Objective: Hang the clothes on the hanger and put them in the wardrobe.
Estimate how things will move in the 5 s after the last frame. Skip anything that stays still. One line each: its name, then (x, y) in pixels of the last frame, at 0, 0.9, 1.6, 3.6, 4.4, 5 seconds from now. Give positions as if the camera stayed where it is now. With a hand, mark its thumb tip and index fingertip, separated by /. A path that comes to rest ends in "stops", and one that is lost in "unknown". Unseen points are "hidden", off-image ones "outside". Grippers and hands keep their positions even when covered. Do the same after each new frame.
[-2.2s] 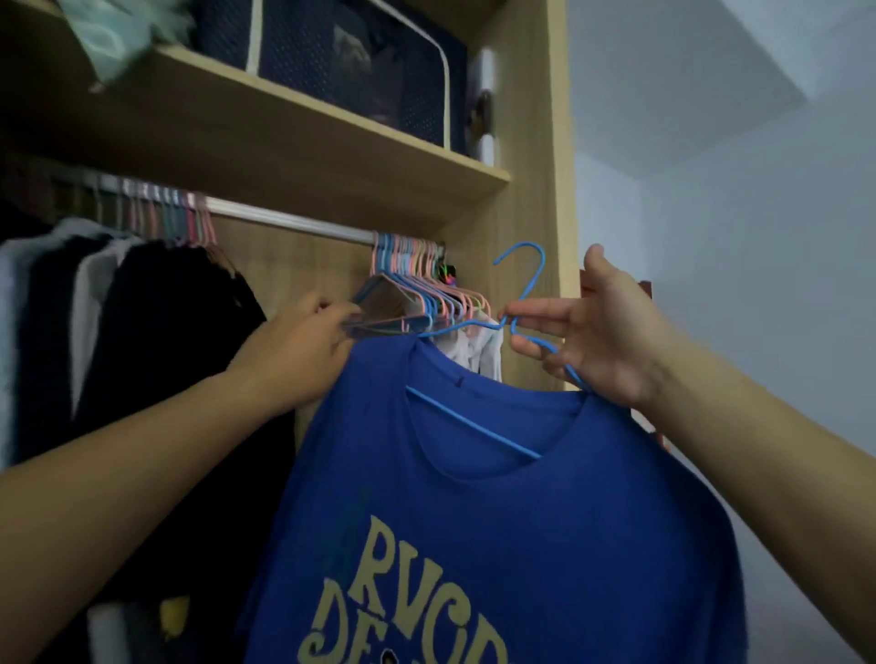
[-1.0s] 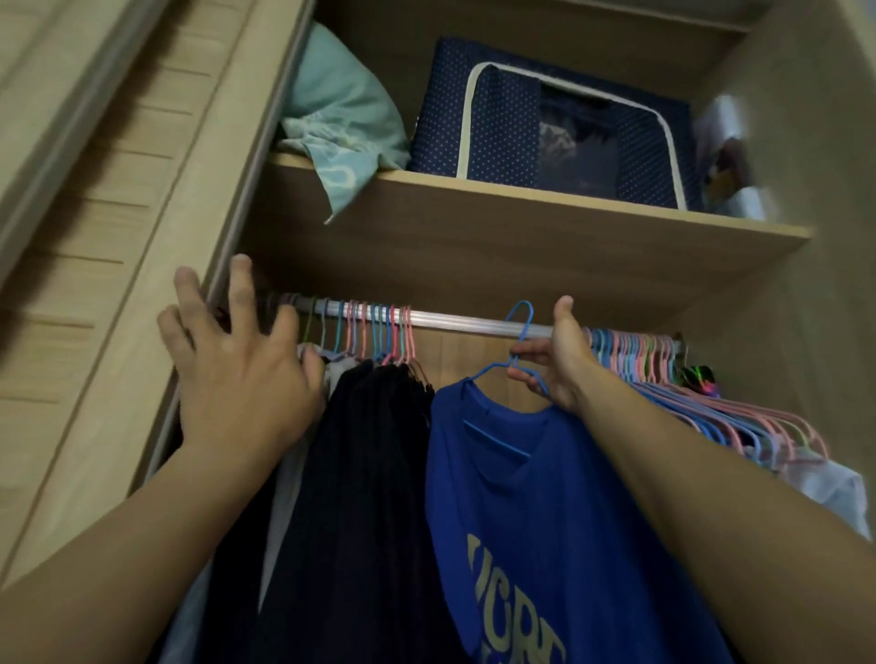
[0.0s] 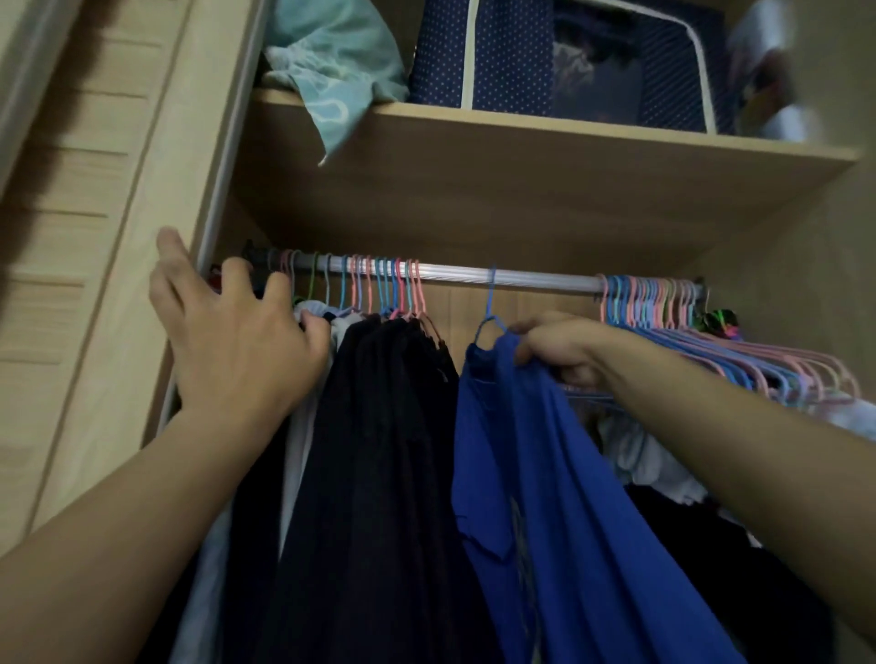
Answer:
royal blue printed T-shirt: (568, 520) (427, 495) (402, 524) hidden hidden hidden
blue wire hanger: (493, 340) (424, 327) (424, 327) hidden hidden hidden
pink wire hanger: (609, 335) (624, 346) (475, 361) hidden hidden hidden
left hand: (292, 313)/(252, 299) (408, 372)/(395, 365) (376, 391)/(362, 383) unknown
right hand: (520, 366)/(500, 357) (692, 349)/(689, 346) (507, 385)/(504, 377) unknown

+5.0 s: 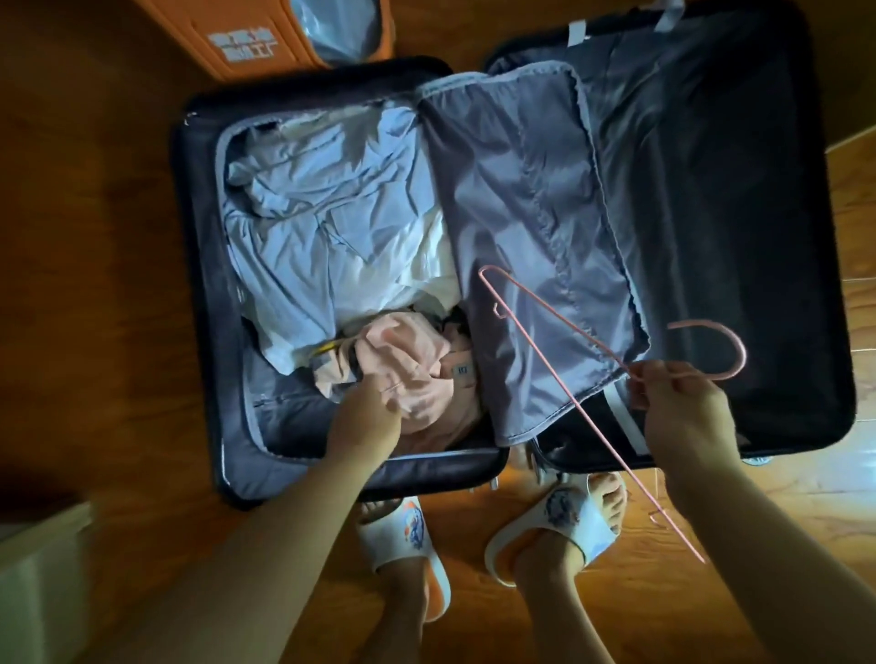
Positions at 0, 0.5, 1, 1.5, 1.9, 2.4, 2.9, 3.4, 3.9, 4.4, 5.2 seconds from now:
pink wire hanger: (602, 390) (579, 404) (533, 403) (566, 427) hidden hidden hidden hidden hidden hidden hidden
pink printed T-shirt: (408, 376) (404, 387) (369, 395) (372, 393) hidden hidden hidden hidden hidden hidden hidden
left hand: (389, 394)/(384, 389) (362, 390)/(354, 372) (369, 381)/(363, 368) (367, 412)/(354, 400) outside unknown
right hand: (649, 362)/(626, 380) (626, 379)/(602, 397) (584, 375)/(559, 390) (616, 405)/(590, 418) unknown

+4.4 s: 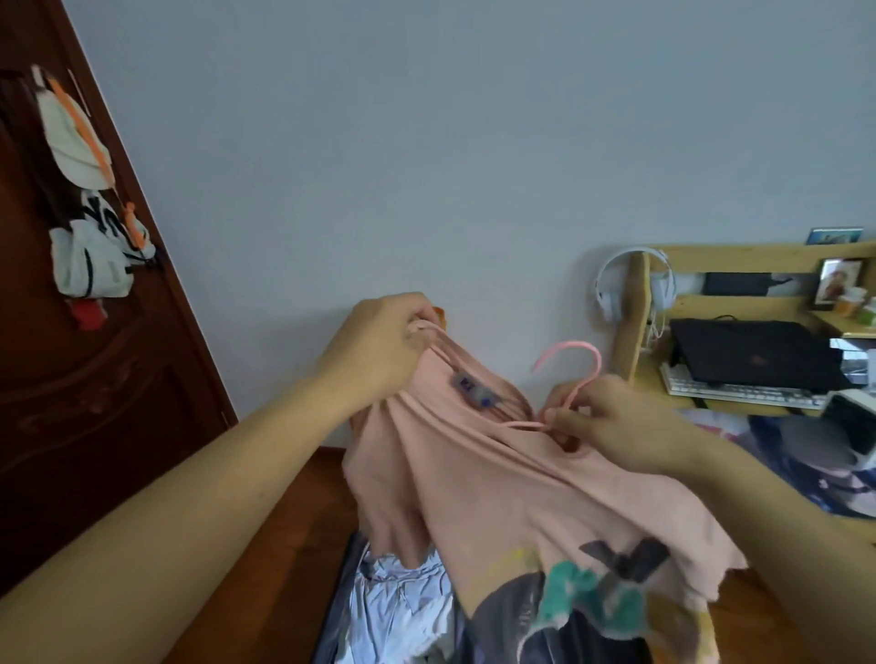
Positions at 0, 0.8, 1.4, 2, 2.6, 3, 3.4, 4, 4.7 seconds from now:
pink wire hanger: (527, 445) (466, 400) (464, 351) (439, 372) (185, 401) outside hidden hidden hidden
pink printed T-shirt: (534, 527) (446, 534) (440, 494) (467, 537) (270, 570) outside outside hidden hidden
left hand: (432, 331)/(439, 329) (392, 376)/(414, 353) (331, 341)/(337, 310) (394, 377)/(396, 361) (95, 388)/(94, 390) outside unknown
right hand: (548, 410)/(553, 433) (599, 397)/(580, 401) (562, 332)/(569, 355) (540, 341)/(541, 359) (333, 312)/(323, 316) outside unknown

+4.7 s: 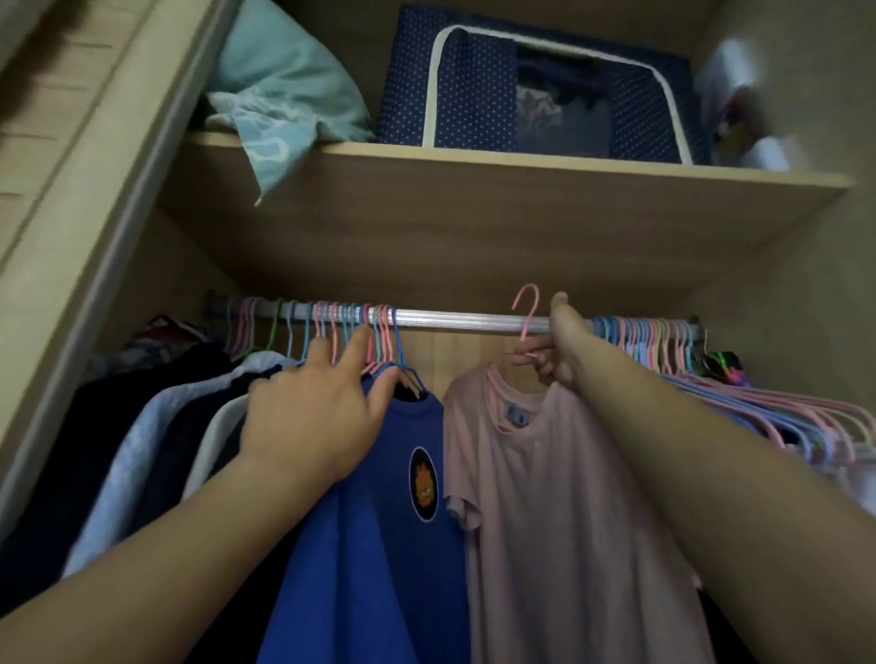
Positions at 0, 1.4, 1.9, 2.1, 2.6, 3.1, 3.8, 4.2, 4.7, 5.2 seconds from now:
pink wire hanger: (520, 376) (394, 386) (394, 386) (394, 386) (394, 386) (394, 386) hidden hidden hidden hidden
pink printed T-shirt: (568, 527) (377, 620) (375, 629) (375, 629) (375, 629) (375, 629) hidden hidden hidden hidden
blue wire hanger: (605, 418) (605, 418) (605, 418) (605, 418) (579, 411) (546, 380) hidden hidden hidden hidden
left hand: (396, 365)/(361, 315) (358, 438)/(350, 416) (360, 439)/(357, 417) (359, 444)/(357, 420) (362, 448)/(360, 421) (355, 464)/(353, 434) unknown
right hand: (562, 290)/(521, 342) (752, 509)/(752, 484) (735, 472)/(714, 440) (681, 437)/(676, 414) (641, 450)/(626, 426) (593, 454)/(573, 399) unknown

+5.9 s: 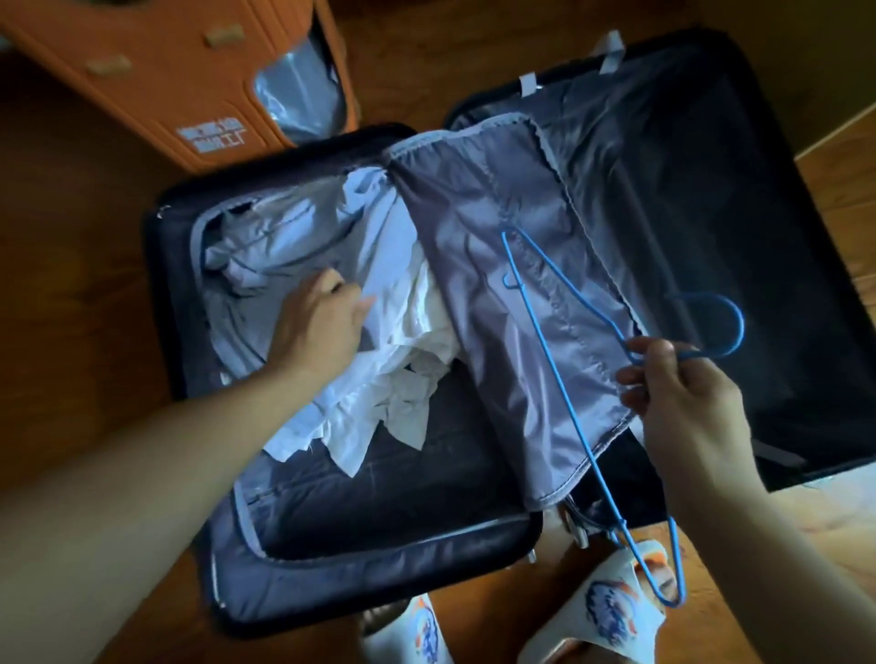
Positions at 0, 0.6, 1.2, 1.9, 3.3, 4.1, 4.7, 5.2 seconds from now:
blue wire hanger: (609, 397) (566, 431) (552, 432) hidden hidden hidden hidden hidden
light blue T-shirt with black lettering: (315, 288) (323, 369) (333, 367) outside hidden hidden hidden hidden
left hand: (358, 295)/(335, 315) (319, 510)/(302, 492) (298, 340)/(294, 350) unknown
right hand: (657, 340)/(624, 351) (603, 357)/(572, 374) (591, 379)/(562, 390) unknown

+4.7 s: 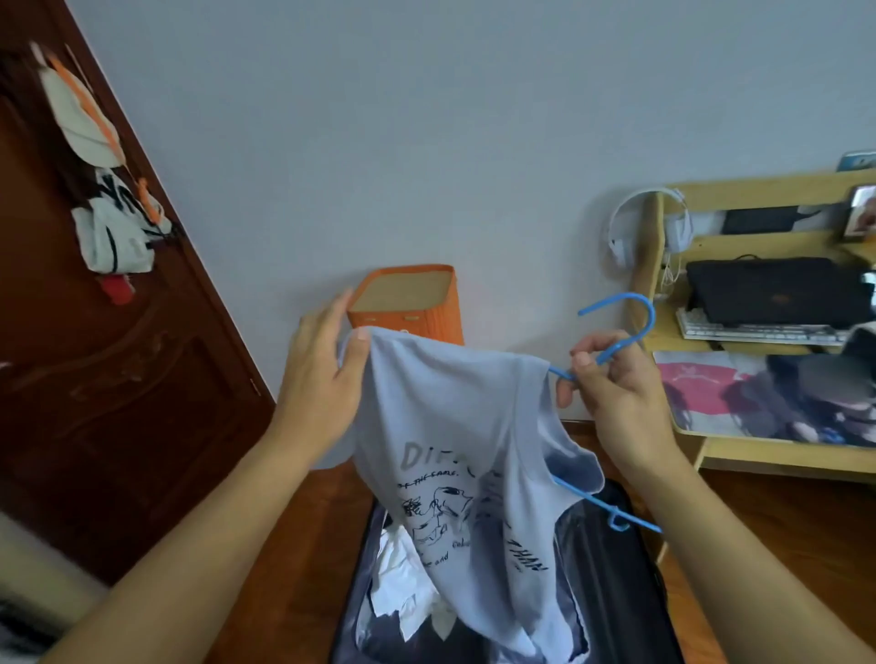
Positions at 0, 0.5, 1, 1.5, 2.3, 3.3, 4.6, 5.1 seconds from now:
blue wire hanger: (554, 424) (544, 403) (485, 392) (466, 354) (376, 348) (418, 384) (425, 355) (399, 316)
light blue T-shirt with black lettering: (458, 479) (426, 472) (411, 526) (410, 519) (408, 500) (432, 513) (425, 490) (417, 468)
left hand: (355, 329)/(362, 304) (341, 282)/(315, 322) (451, 350)/(431, 360) (429, 319)/(406, 344) (308, 321)/(306, 342) (408, 342)/(377, 365) (307, 354)/(286, 378) (276, 330)/(262, 348)
right hand: (578, 354)/(579, 359) (610, 343)/(616, 351) (495, 319)/(497, 326) (471, 460)/(466, 417) (575, 414)/(536, 396) (475, 347)/(499, 362) (481, 313)/(511, 333) (502, 255)/(513, 289)

